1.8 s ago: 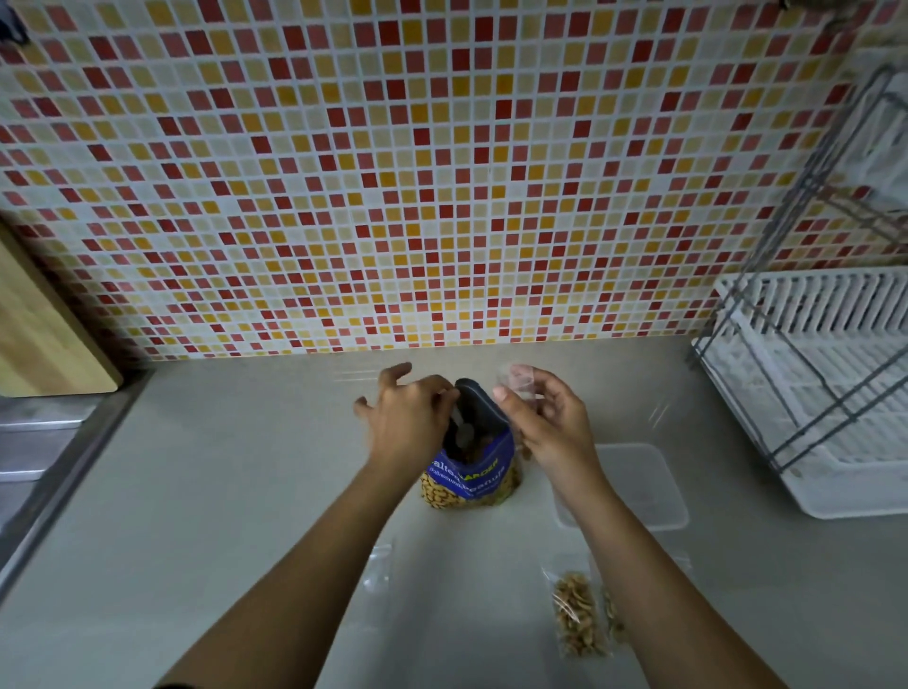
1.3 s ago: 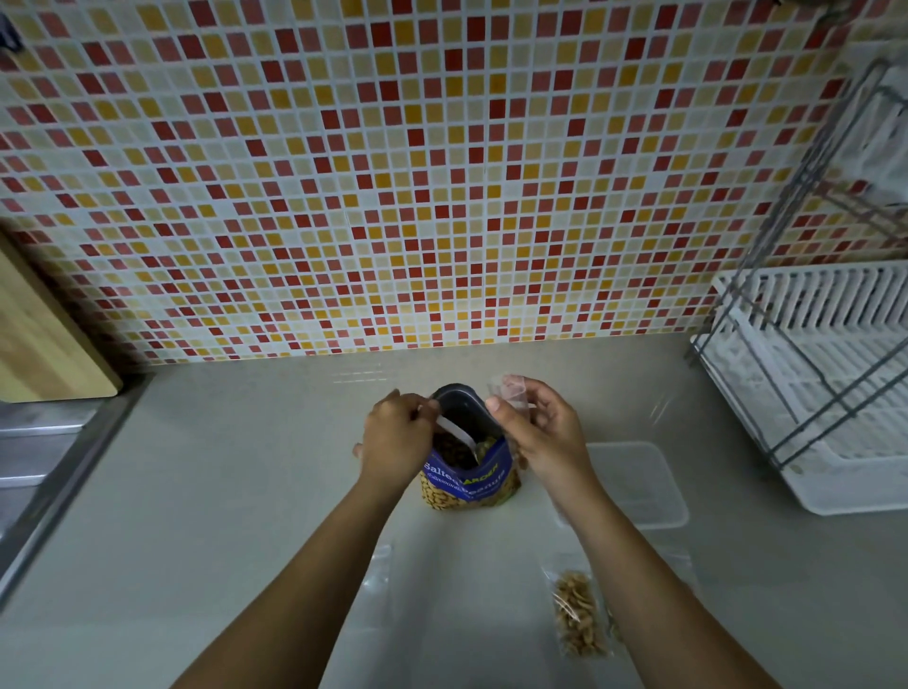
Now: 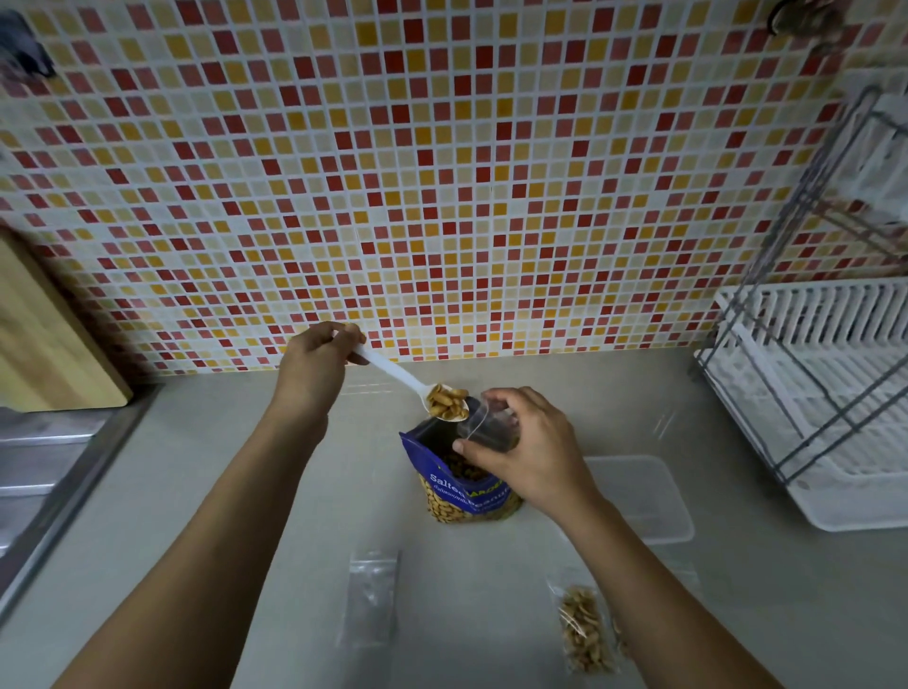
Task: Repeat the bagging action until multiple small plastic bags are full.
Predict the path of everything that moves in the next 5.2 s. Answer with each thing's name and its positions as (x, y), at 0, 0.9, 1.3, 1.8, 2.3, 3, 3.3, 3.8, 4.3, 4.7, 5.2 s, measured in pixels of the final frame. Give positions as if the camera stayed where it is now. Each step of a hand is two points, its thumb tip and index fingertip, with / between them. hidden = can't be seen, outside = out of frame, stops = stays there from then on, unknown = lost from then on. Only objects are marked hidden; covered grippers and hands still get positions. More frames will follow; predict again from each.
white plastic spoon: (409, 379) (437, 413) (487, 418) (453, 426) stops
small clear zip bag: (491, 423) (515, 422) (530, 411) (553, 493) (534, 611) (531, 634) stops
small clear zip bag: (370, 599) (370, 599) (370, 599) (370, 599) (370, 599) (365, 581) (375, 583) (372, 600) (379, 591) (423, 595) (470, 595)
left hand: (351, 321)/(365, 334) (407, 365)/(418, 372) (502, 431)/(493, 389) (554, 511)/(566, 517) (530, 639)/(527, 653) (401, 580)/(393, 586) (366, 568)/(367, 546) (365, 575)/(356, 579) (371, 600)/(369, 577) (405, 579)/(417, 574) (446, 579)/(448, 563)
right hand: (455, 442)/(482, 392) (492, 388)/(519, 371) (515, 357)/(540, 354) (555, 429)/(558, 436) (543, 570)/(537, 563) (494, 576)/(494, 568) (408, 604)/(416, 587) (394, 615)/(403, 584) (417, 577)/(421, 577) (455, 574)/(459, 568) (507, 572)/(504, 558)

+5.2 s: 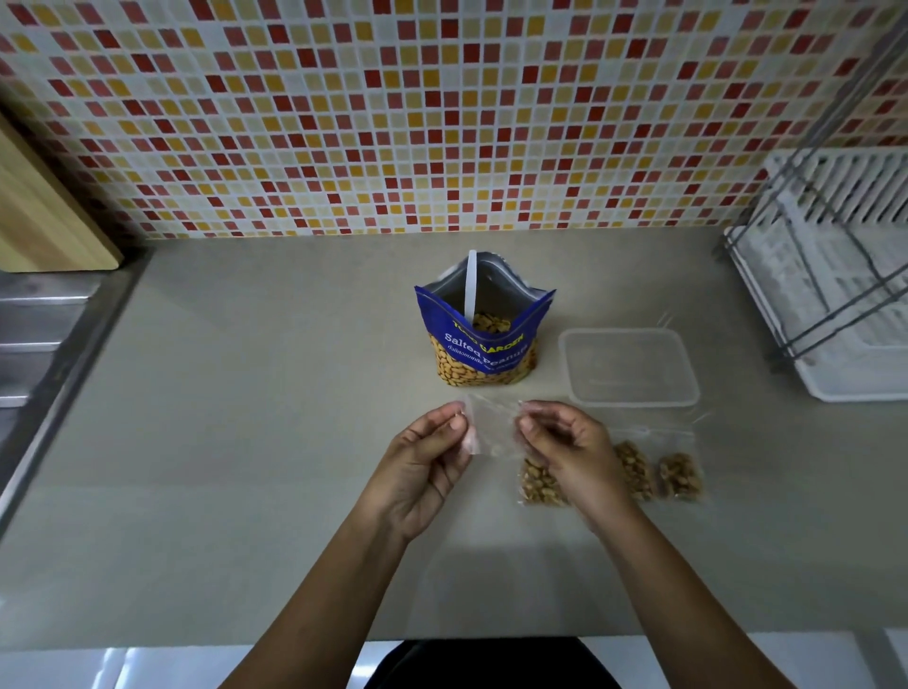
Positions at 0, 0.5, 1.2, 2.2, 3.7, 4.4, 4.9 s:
white plastic spoon: (471, 287) (471, 287) (471, 287) (471, 287) hidden (468, 296) (424, 283)
small clear zip bag: (494, 428) (531, 414) (548, 386) (566, 322) (578, 277) (597, 263) (560, 255)
left hand: (464, 423)/(467, 408) (484, 412)/(490, 396) (486, 375)/(490, 370) (498, 325)/(509, 327) (465, 277)/(467, 287) (419, 256)/(428, 267) (372, 241)/(381, 250)
right hand: (522, 421)/(520, 408) (549, 406)/(550, 394) (559, 390)/(576, 337) (499, 381)/(514, 308) (523, 339)/(534, 298) (537, 336)/(553, 291) (504, 320)/(534, 270)

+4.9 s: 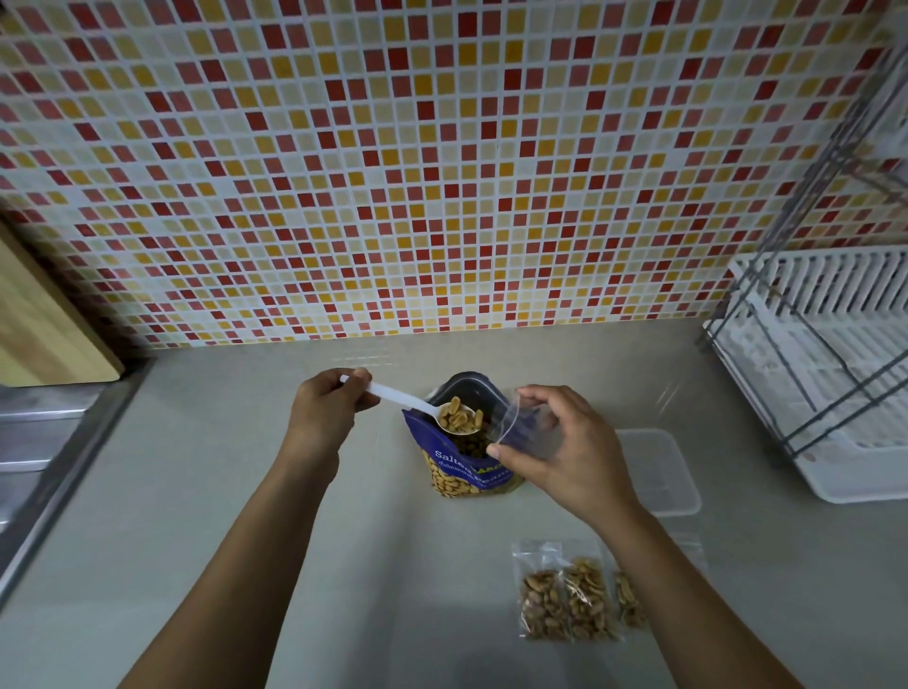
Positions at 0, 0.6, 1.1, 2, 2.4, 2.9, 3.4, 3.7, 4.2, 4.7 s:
white plastic spoon: (411, 401) (413, 379) (440, 352) (465, 419) (469, 415) (459, 408) (413, 397) (398, 373) (419, 356) (431, 318)
small clear zip bag: (525, 428) (508, 419) (502, 410) (529, 414) (527, 414) (532, 416) (540, 409) (512, 413) (496, 406) (495, 403)
left hand: (360, 368)/(369, 372) (360, 336)/(372, 343) (408, 291)/(418, 307) (456, 398)/(458, 401) (444, 382)/(452, 393) (415, 371)/(430, 386) (359, 359)/(376, 374) (344, 334)/(353, 341) (381, 302)/(395, 319) (407, 240)/(412, 258)
right hand: (488, 448)/(515, 394) (466, 442)/(494, 390) (458, 424)/(487, 377) (501, 414)/(522, 379) (506, 417)/(520, 381) (510, 420)/(523, 382) (497, 419)/(526, 372) (474, 427)/(503, 381) (456, 423)/(483, 383) (457, 412)/(485, 378)

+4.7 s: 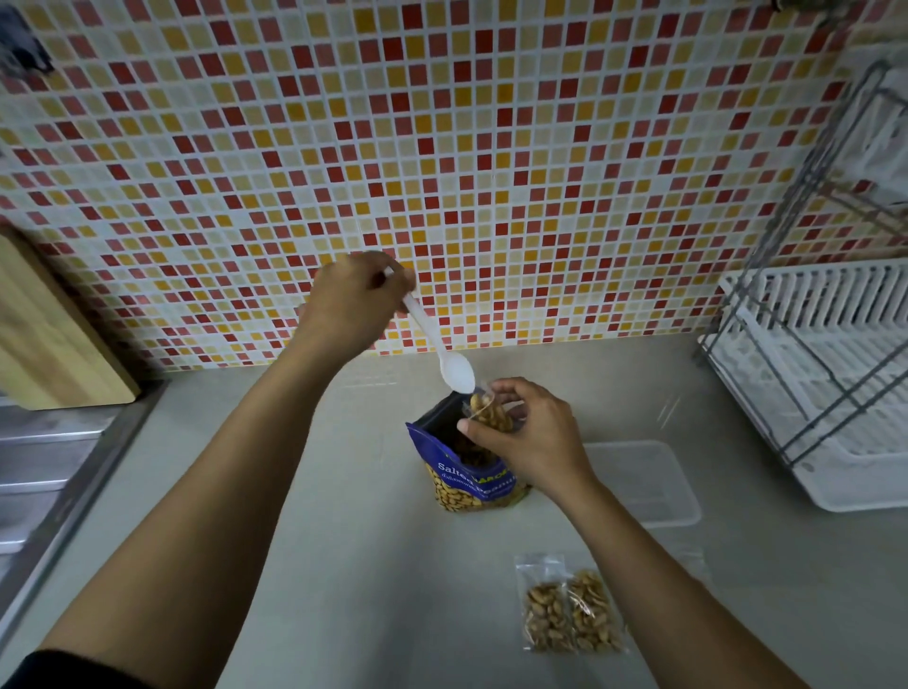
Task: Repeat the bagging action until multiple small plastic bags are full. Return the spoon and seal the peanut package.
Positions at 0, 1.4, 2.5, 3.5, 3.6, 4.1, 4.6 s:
blue salted peanut pouch: (465, 467) (465, 467) (465, 467) (476, 467) (477, 466) (481, 464) (447, 471)
white plastic spoon: (431, 334) (432, 448) (432, 448) (432, 448) (472, 461) (472, 465) (331, 478)
small clear zip bag: (492, 412) (508, 431) (501, 601) (497, 608) stops
left hand: (408, 262)/(413, 279) (516, 444)/(527, 428) (490, 627)/(481, 618) (426, 413)/(424, 408) (447, 417)/(448, 413) (447, 462)/(450, 454) (310, 534)/(321, 512)
right hand: (457, 422)/(484, 390) (521, 385)/(526, 382) (512, 563)/(512, 560) (499, 407)/(493, 404) (502, 405)/(493, 407) (504, 401)/(499, 417) (440, 422)/(430, 397)

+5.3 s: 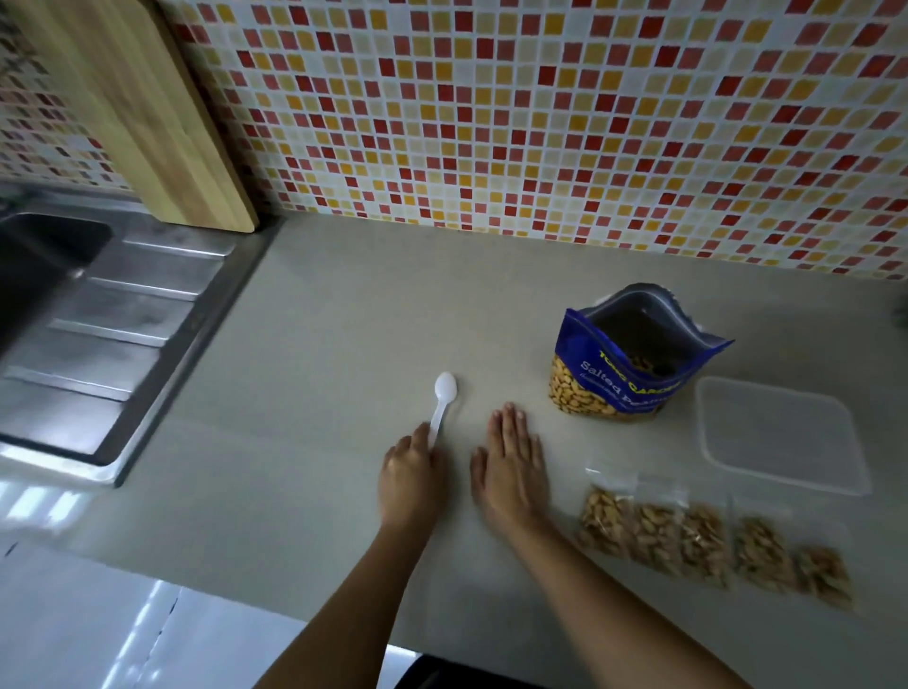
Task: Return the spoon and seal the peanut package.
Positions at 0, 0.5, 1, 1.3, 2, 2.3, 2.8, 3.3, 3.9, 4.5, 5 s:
blue salted peanut pouch: (624, 362) (624, 362) (624, 362) (624, 362) (638, 384) (642, 381) (646, 388) (650, 390) (635, 381) (621, 372) (615, 261)
white plastic spoon: (441, 406) (447, 413) (450, 435) stops
left hand: (427, 451)/(425, 437) (436, 457)/(430, 463) (451, 320)/(450, 292) (587, 325)/(596, 244) (572, 323)/(588, 313) (624, 340)/(625, 316) (710, 346)/(696, 339) (714, 339)/(697, 326) (582, 337)/(573, 320) (557, 332)/(559, 327) (561, 211)/(566, 209)
right hand: (480, 455)/(495, 432) (479, 456)/(498, 432) (500, 333)/(526, 273) (692, 302)/(727, 219) (697, 361)/(700, 360) (727, 348)/(724, 348) (733, 350)/(733, 351) (734, 351)/(734, 354) (724, 351)/(728, 355) (682, 366)/(688, 354) (668, 242)/(677, 243)

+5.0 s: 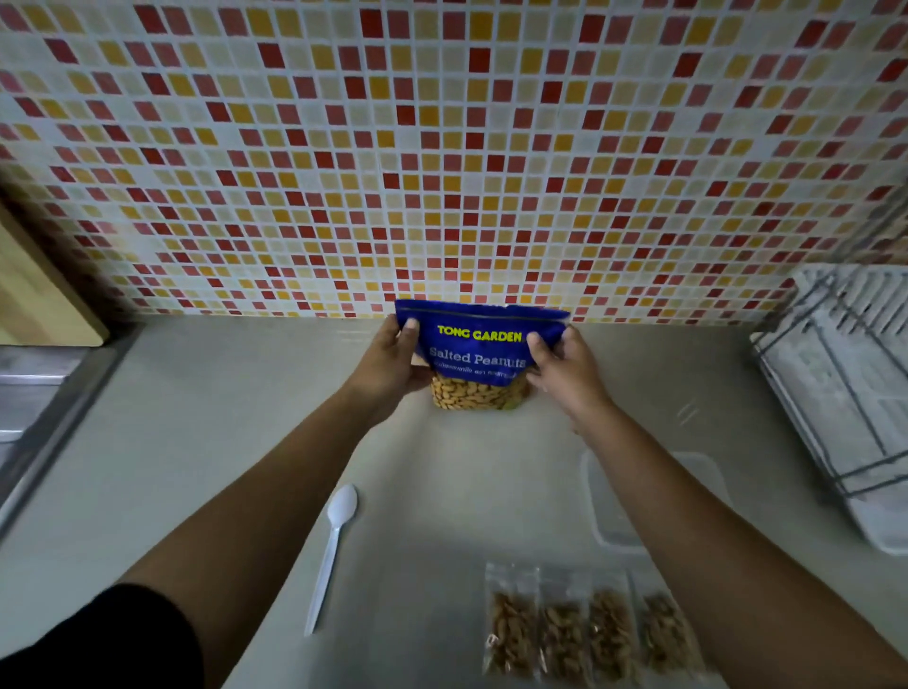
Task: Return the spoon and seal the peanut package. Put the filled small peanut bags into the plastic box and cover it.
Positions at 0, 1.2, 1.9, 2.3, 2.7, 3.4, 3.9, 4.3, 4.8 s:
blue salted peanut pouch: (480, 355) (473, 315) stops
small clear zip bag: (511, 624) (511, 624) (507, 623) (472, 630) (431, 664) (451, 659) (450, 620) (399, 605) (409, 586)
left hand: (416, 314)/(425, 308) (468, 541)/(465, 523) (490, 597)/(487, 597) (447, 594)/(447, 602) (425, 627)/(425, 628) (441, 615)/(440, 613) (424, 638)/(416, 622) (372, 644)/(368, 642) (412, 612)/(406, 587)
right hand: (526, 330)/(533, 332) (525, 530)/(522, 507) (520, 581)/(524, 576) (497, 584)/(493, 584) (454, 610)/(447, 622) (489, 606)/(482, 613) (482, 576)/(475, 591) (416, 578)/(416, 583) (469, 567)/(473, 557)

